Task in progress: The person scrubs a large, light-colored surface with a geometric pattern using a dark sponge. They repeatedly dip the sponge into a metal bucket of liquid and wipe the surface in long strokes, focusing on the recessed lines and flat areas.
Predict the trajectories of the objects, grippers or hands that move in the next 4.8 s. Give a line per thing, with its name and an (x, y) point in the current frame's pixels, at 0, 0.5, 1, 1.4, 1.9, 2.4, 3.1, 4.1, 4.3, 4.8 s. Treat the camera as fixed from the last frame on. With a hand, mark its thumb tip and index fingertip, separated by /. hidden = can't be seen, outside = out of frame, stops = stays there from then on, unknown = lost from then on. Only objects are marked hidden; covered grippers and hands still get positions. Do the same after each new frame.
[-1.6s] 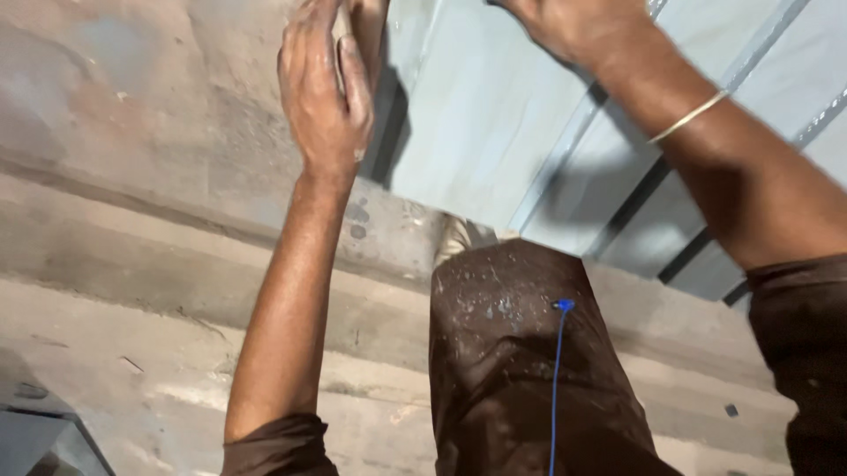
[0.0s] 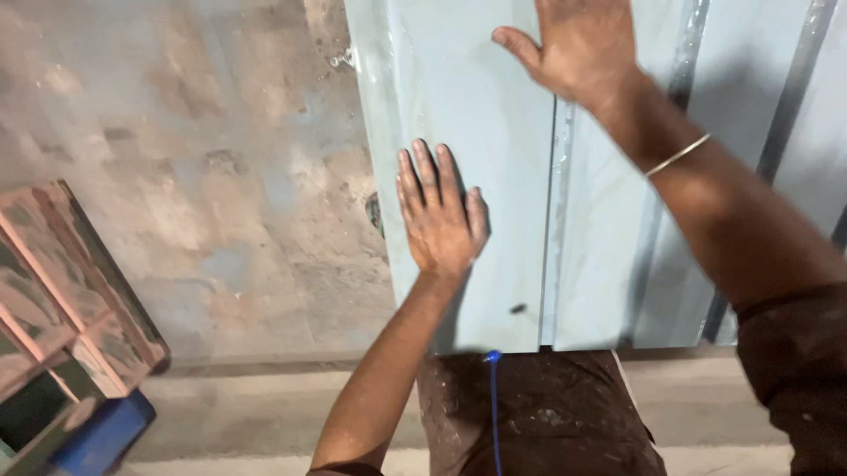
left hand: (470, 193)/(436, 149) (460, 120)/(447, 45) (442, 6)/outside outside (521, 73)/(563, 19) (515, 49)/(562, 16) (518, 57)/(567, 17) (522, 68)/(568, 14) (520, 71)/(566, 14) (494, 127)/(526, 62)

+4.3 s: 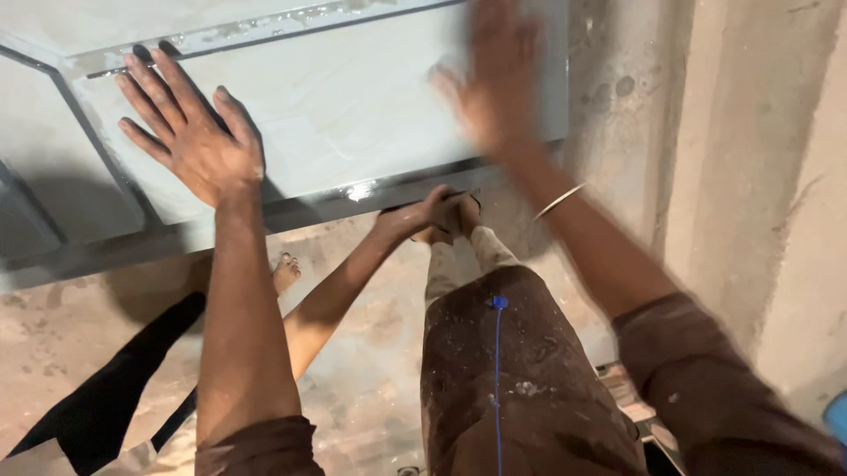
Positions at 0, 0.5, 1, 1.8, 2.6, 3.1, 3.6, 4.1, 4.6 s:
left hand: (215, 92)/(153, 57) (280, 104)/(211, 85) (352, 112)/(296, 81) (168, 162)/(110, 120) (205, 232)/(147, 197) (59, 219)/(64, 203) outside outside unknown
right hand: (411, 91)/(454, 11) (444, 173)/(475, 101) (434, 199)/(443, 138) (230, 167)/(227, 90) (401, 200)/(391, 144) outside unknown

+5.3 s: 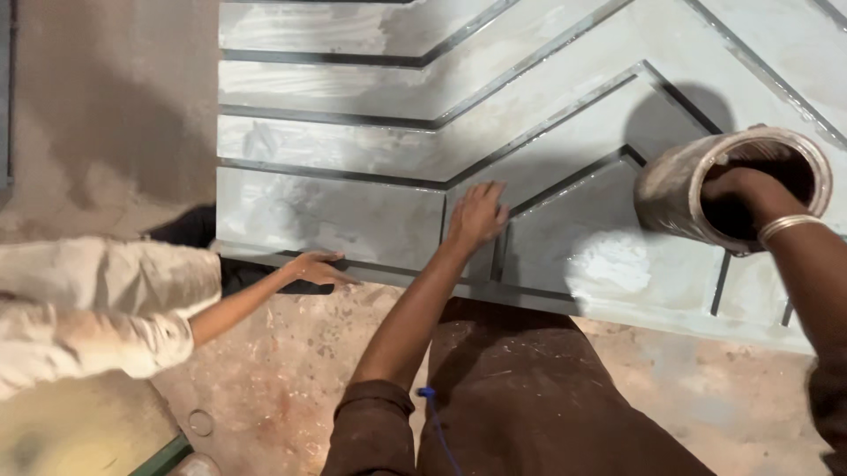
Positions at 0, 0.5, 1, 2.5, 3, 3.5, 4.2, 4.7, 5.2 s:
dark sanding sponge: hidden (543, 112) (304, 134) (357, 144) (427, 83) (343, 82) (499, 50) (503, 45) outside
left hand: (505, 204)/(500, 181) (493, 171)/(476, 132) (272, 144)/(244, 123) (292, 102)/(263, 85) (270, 75)/(247, 58) (254, 87)/(231, 64) (254, 79)/(218, 72) (430, 93)/(407, 55) (450, 85)/(429, 41)
right hand: (745, 177)/(734, 159) (573, 135)/(558, 106) (284, 163)/(283, 130) (350, 169)/(343, 143) (412, 99)/(432, 72) (318, 105)/(328, 68) (467, 77)/(488, 35) (465, 69)/(474, 30) outside

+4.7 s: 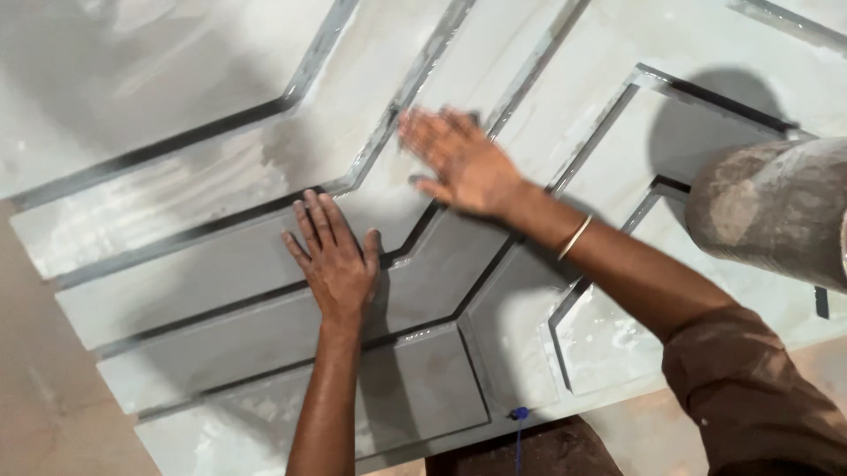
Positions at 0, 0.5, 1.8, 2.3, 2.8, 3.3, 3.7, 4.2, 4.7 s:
dark sanding sponge: (447, 130) (520, 13) (478, 307) (837, 307) hidden hidden hidden hidden hidden
paint-stained metal bucket: (774, 209) (774, 209) hidden (831, 191) (818, 252) (356, 419) outside (133, 365) (194, 327)
left hand: (376, 226)/(321, 193) (398, 204)/(343, 159) (392, 172)/(353, 127) (815, 188)/(749, 142) (771, 254)/(812, 193) (323, 461)/(289, 432) outside (31, 423)/(17, 377) (79, 354)/(87, 320)
right hand: (411, 181)/(398, 122) (462, 41)/outside (499, 305)/(492, 288) outside (790, 267)/(772, 235) (375, 295)/(362, 259) (200, 379)/(173, 346) (200, 299)/(192, 260) (282, 267)/(268, 259)

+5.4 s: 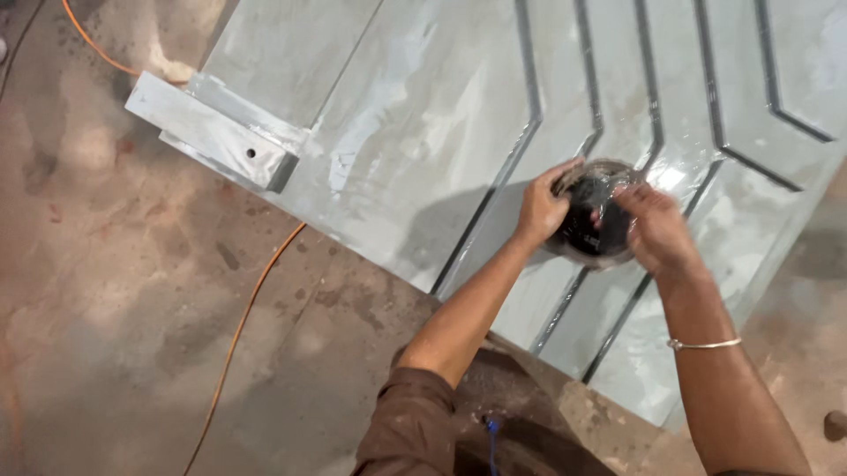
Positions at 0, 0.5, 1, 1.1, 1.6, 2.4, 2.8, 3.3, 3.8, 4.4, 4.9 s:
dark sanding sponge: (619, 205) (414, 197) (425, 123) (373, 192) (376, 200) (385, 128) hidden hidden hidden (327, 223) (321, 232)
paint-stained metal bucket: (594, 213) (583, 232) stops
left hand: (562, 200)/(579, 163) (373, 173)/(364, 138) (355, 149)/(351, 117) (353, 146)/(350, 114) (350, 145)/(346, 112) (340, 141)/(341, 116) (338, 142)/(342, 117) (339, 144)/(348, 122) (333, 131)/(347, 121) (353, 160)/(357, 142) (355, 170)/(359, 142)
right hand: (613, 195)/(605, 191) (383, 206)/(397, 173) (380, 126)/(399, 92) (348, 190)/(362, 156) (345, 219)/(357, 187) (356, 168)/(361, 144) (375, 138)/(386, 121) unknown

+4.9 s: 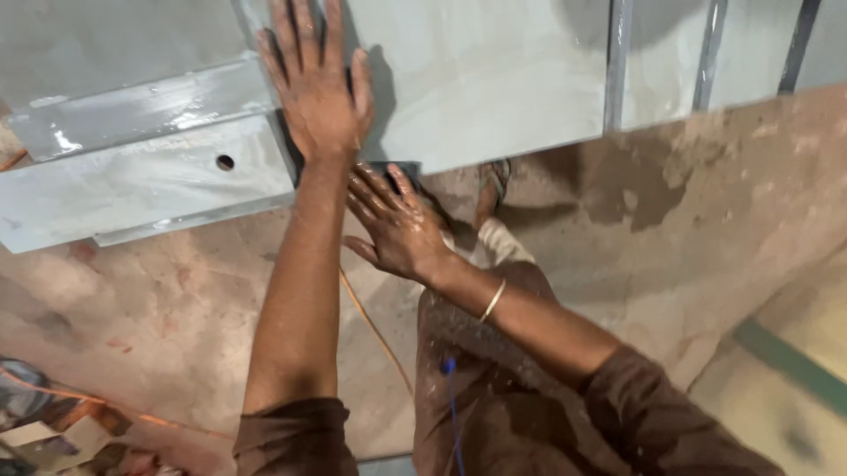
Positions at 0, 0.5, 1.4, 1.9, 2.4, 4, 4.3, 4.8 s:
dark sanding sponge: (392, 177) (463, 78) outside outside outside outside outside outside
left hand: (355, 50)/outside (475, 93)/(442, 20) outside outside outside outside outside outside
right hand: (360, 214)/(368, 151) outside outside outside outside outside outside outside

